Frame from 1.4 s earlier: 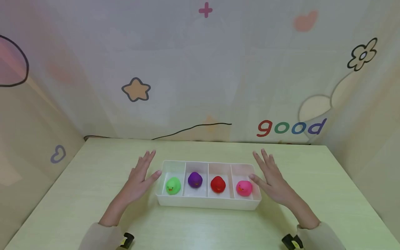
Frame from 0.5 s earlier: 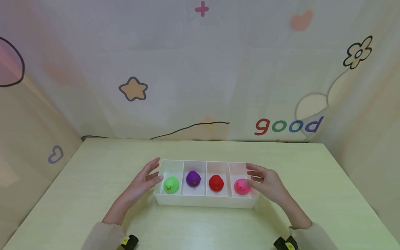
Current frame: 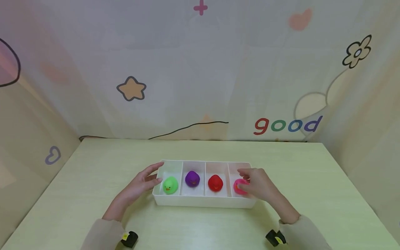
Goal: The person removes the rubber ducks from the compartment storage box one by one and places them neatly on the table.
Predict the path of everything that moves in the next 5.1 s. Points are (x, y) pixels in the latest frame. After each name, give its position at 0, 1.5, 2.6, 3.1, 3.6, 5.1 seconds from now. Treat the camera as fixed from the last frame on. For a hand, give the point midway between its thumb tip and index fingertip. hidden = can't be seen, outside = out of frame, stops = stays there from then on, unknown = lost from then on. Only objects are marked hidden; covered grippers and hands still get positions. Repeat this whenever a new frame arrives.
pink rubber duck: (240, 187) (237, 178) (264, 158) (265, 170) (262, 172) (261, 172)
right hand: (237, 175) (230, 178) (261, 157) (262, 165) (259, 169) (242, 166)

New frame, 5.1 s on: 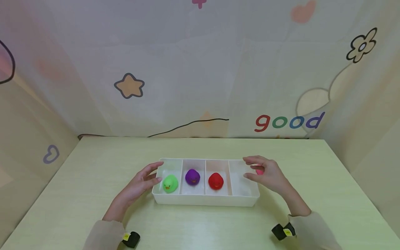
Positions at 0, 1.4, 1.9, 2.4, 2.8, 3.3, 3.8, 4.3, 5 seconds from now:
red rubber duck: (216, 181) (216, 181) (214, 182) (215, 179) (219, 176) (235, 170) (263, 163) (281, 165) (280, 170)
right hand: (243, 164) (215, 177) (215, 180) (214, 178) (218, 174) (234, 168) (261, 160) (279, 162) (277, 166)

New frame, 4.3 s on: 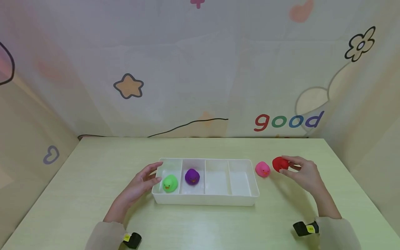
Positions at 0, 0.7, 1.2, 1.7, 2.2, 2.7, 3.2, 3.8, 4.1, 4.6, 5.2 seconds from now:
right hand: (279, 161) (276, 166) (276, 167) (277, 163) (260, 159) (226, 163) (204, 166) (192, 170) (192, 173) (195, 175) (197, 170)

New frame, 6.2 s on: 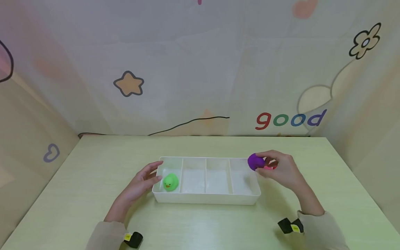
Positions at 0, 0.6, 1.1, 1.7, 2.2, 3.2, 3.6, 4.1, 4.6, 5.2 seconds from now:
purple rubber duck: (256, 162) (291, 164) (296, 169) stops
right hand: (255, 161) (287, 160) (291, 165) (292, 167) (293, 162) (209, 162) (182, 168) (172, 174) (174, 180) (172, 177)

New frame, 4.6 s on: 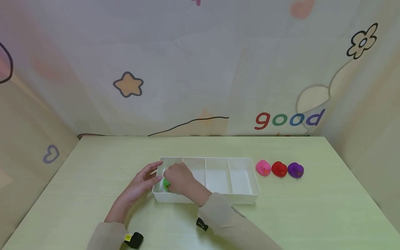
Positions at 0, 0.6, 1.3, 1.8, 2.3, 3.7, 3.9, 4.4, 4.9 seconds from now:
green rubber duck: (167, 184) (166, 181) (188, 168) (217, 166) (258, 159) (313, 166) (314, 168) (312, 171) (312, 171)
right hand: (174, 181) (172, 177) (188, 165) (218, 165) (256, 155) (308, 162) (307, 164) stops

